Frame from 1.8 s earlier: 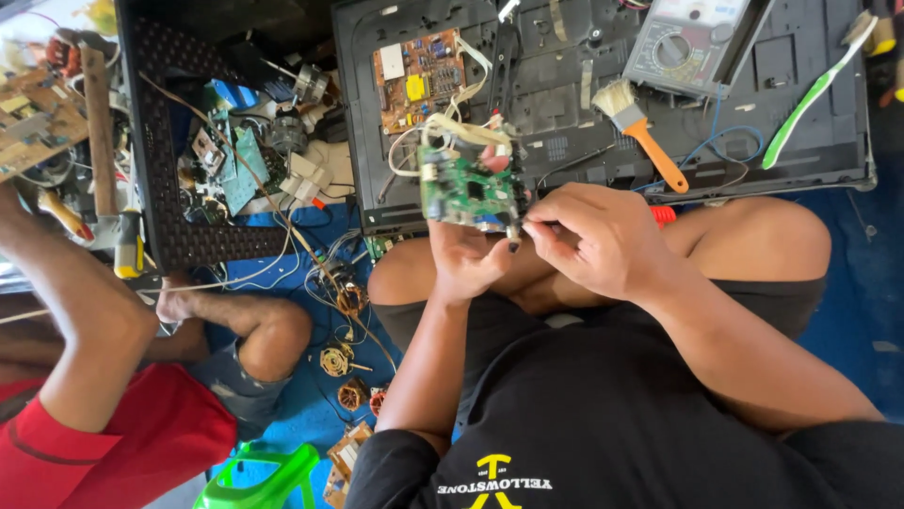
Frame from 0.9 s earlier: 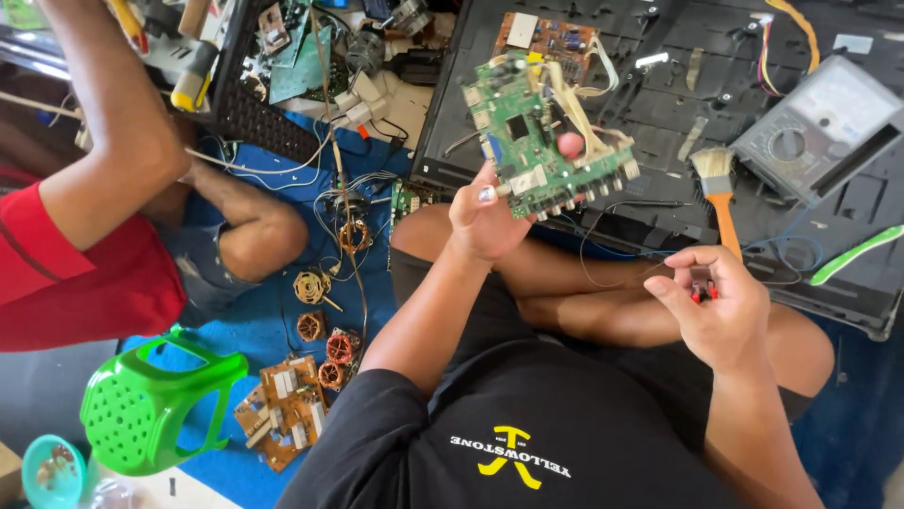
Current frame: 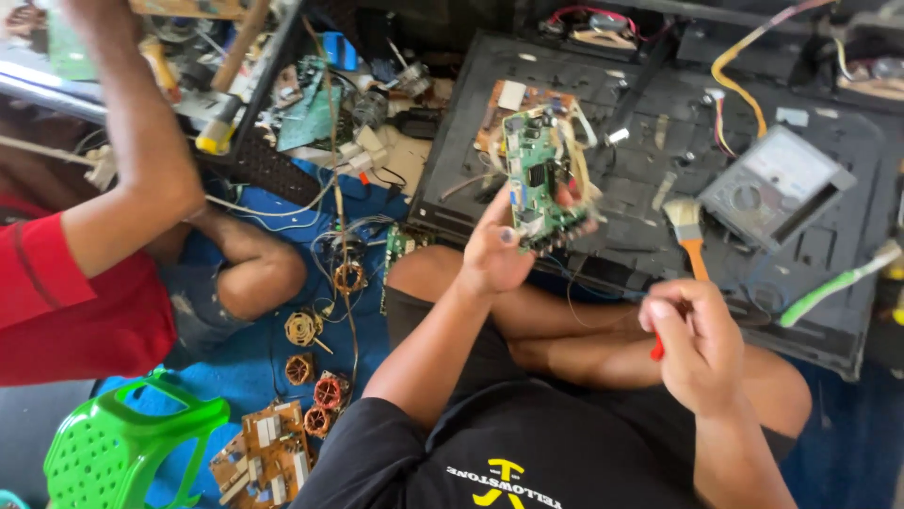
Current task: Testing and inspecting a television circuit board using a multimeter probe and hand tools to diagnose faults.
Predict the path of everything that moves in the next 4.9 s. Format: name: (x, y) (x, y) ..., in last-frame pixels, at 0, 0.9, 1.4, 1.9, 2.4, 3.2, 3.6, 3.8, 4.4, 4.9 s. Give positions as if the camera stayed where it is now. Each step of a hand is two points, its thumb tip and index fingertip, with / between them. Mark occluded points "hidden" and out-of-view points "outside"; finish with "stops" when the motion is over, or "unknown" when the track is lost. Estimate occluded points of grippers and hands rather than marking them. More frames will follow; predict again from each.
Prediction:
green TV circuit board: (544, 177) (562, 211) (571, 208) (563, 211) (573, 205) (571, 208) (531, 187) (521, 178) (508, 181) (504, 187)
red multimeter probe: (661, 339) (682, 311) (695, 293) hidden hidden (629, 283) (665, 299) (692, 319) (727, 355) (741, 354)
left hand: (513, 234)/(554, 163) (563, 284)/(558, 198) (569, 281)/(558, 194) (572, 281)/(557, 192) (575, 285)/(562, 196) (577, 271)/(561, 175) (536, 250)/(529, 165) (500, 227)/(513, 165) (459, 226)/(517, 159) (444, 225)/(510, 177)
right hand: (659, 310)/(655, 299) (591, 264)/(586, 264) (594, 265)/(590, 266) (603, 264)/(600, 263) (599, 268)/(598, 265) (593, 265)/(593, 265) (634, 284)/(635, 278) (664, 306)/(668, 297) (703, 336)/(715, 328) (715, 339)/(723, 328)

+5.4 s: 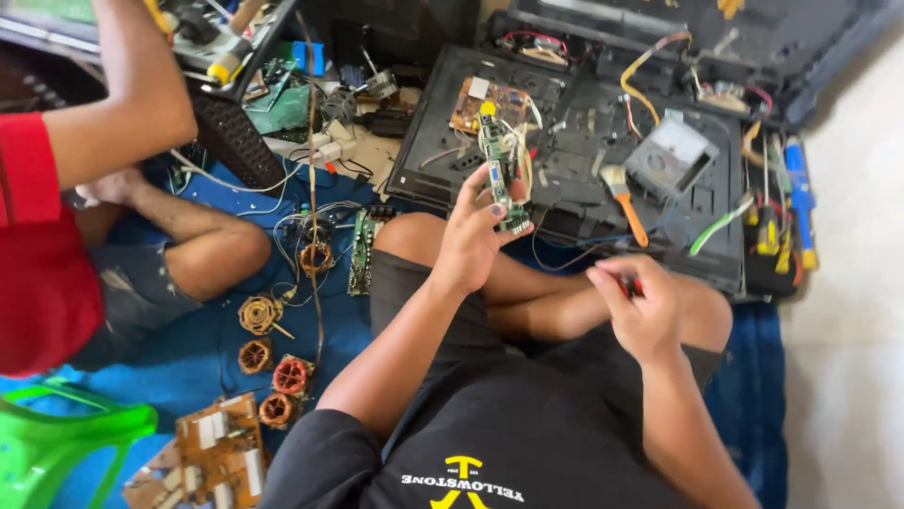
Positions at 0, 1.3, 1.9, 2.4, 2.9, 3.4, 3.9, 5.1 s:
green TV circuit board: (500, 170) (559, 169) (520, 187) (522, 139) (560, 88) (548, 132) (549, 158) (575, 167)
red multimeter probe: (633, 286) (617, 233) (670, 337) hidden hidden hidden (645, 189) (640, 192)
left hand: (499, 207)/(493, 161) (577, 235)/(542, 156) (477, 197)/(511, 174) (486, 163)/(522, 119) (564, 140)/(566, 85) (559, 176)/(556, 119) (558, 193)/(556, 140) (560, 204)/(570, 155)
right hand: (589, 272)/(602, 267) (584, 218)/(594, 208) (634, 314)/(648, 294) (620, 253)/(624, 239) (600, 183)/(607, 171) (594, 175)/(606, 170) (581, 181)/(592, 177) (577, 190)/(587, 189)

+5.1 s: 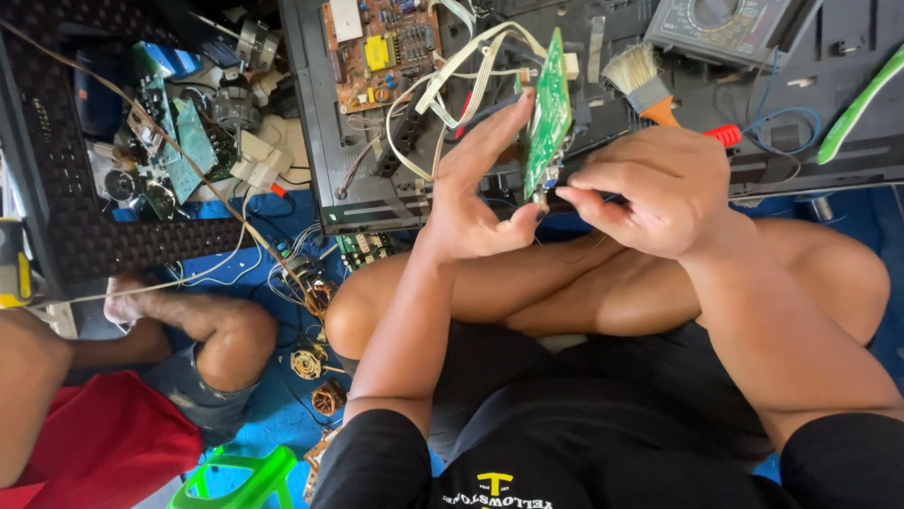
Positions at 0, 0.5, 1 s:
green TV circuit board: (548, 120) (543, 97) (526, 100)
red multimeter probe: (713, 137) (719, 143) (735, 150)
left hand: (541, 212)/(527, 102) (542, 198)/(524, 91) (541, 189)/(516, 81)
right hand: (564, 178)/(580, 178) (567, 166)/(582, 165) (575, 159)/(583, 152)

